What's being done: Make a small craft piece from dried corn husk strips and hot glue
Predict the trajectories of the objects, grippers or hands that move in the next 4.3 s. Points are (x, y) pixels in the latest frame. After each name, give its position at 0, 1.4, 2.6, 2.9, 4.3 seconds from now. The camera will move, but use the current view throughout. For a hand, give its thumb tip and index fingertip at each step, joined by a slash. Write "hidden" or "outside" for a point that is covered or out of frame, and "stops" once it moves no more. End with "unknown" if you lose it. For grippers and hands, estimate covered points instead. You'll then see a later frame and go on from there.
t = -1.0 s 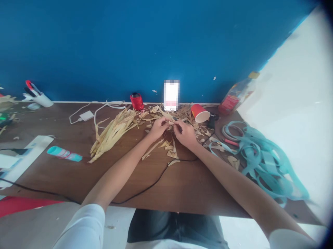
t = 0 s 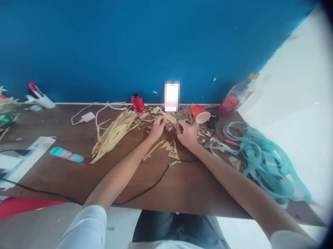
left hand: (167, 118)/(166, 123) (173, 124)/(172, 123) (174, 125)/(174, 125) (174, 125)/(174, 125) (170, 119)/(171, 123)

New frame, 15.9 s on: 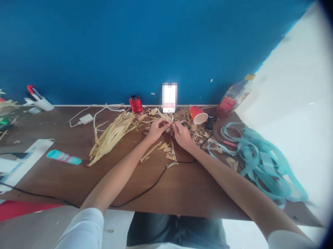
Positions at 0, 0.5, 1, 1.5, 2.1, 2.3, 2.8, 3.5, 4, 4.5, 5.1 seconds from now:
black hot glue gun: (210, 123) (210, 123) (210, 123) (210, 123) (210, 123) (210, 123) (210, 123) (210, 120) (202, 102) (188, 112) (184, 118)
left hand: (170, 124)/(169, 123) (171, 124)/(171, 125) (170, 124)/(169, 125) (170, 124)/(169, 125) (170, 124)/(170, 127) (170, 124)/(171, 126) (164, 119)/(165, 121) stops
right hand: (173, 125)/(171, 129) (173, 125)/(172, 130) (171, 127)/(172, 133) (171, 127)/(170, 132) (169, 129)/(169, 131) (169, 129)/(168, 131) (179, 118)/(177, 121) (203, 121)/(217, 111) (198, 112)/(207, 103) (183, 119)/(184, 120) (175, 123)/(176, 124)

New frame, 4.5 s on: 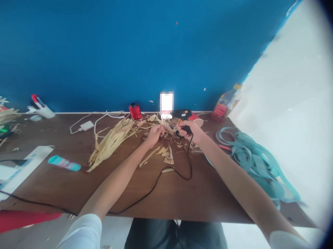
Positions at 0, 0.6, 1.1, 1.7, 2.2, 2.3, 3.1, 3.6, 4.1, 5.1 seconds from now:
black hot glue gun: (184, 118) (180, 123) (179, 124) (175, 126) (174, 127) (175, 127) (175, 127) (174, 128) (174, 128) (199, 101)
right hand: (179, 124)/(181, 125) (173, 129)/(174, 130) (172, 129)/(172, 131) (170, 131)/(173, 135) (170, 131)/(173, 137) (170, 131)/(173, 138) (170, 131)/(173, 139) (170, 132)/(173, 137) (170, 132)/(172, 137) (203, 104)/(202, 105)

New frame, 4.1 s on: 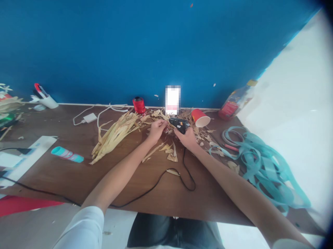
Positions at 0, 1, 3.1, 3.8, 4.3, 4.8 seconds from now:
black hot glue gun: (180, 125) (209, 97) (213, 125) stops
right hand: (175, 129)/(177, 134) (214, 101)/(211, 101) (217, 141)/(218, 139) (216, 142)/(212, 141) (199, 124)/(199, 125) (189, 119)/(189, 117)

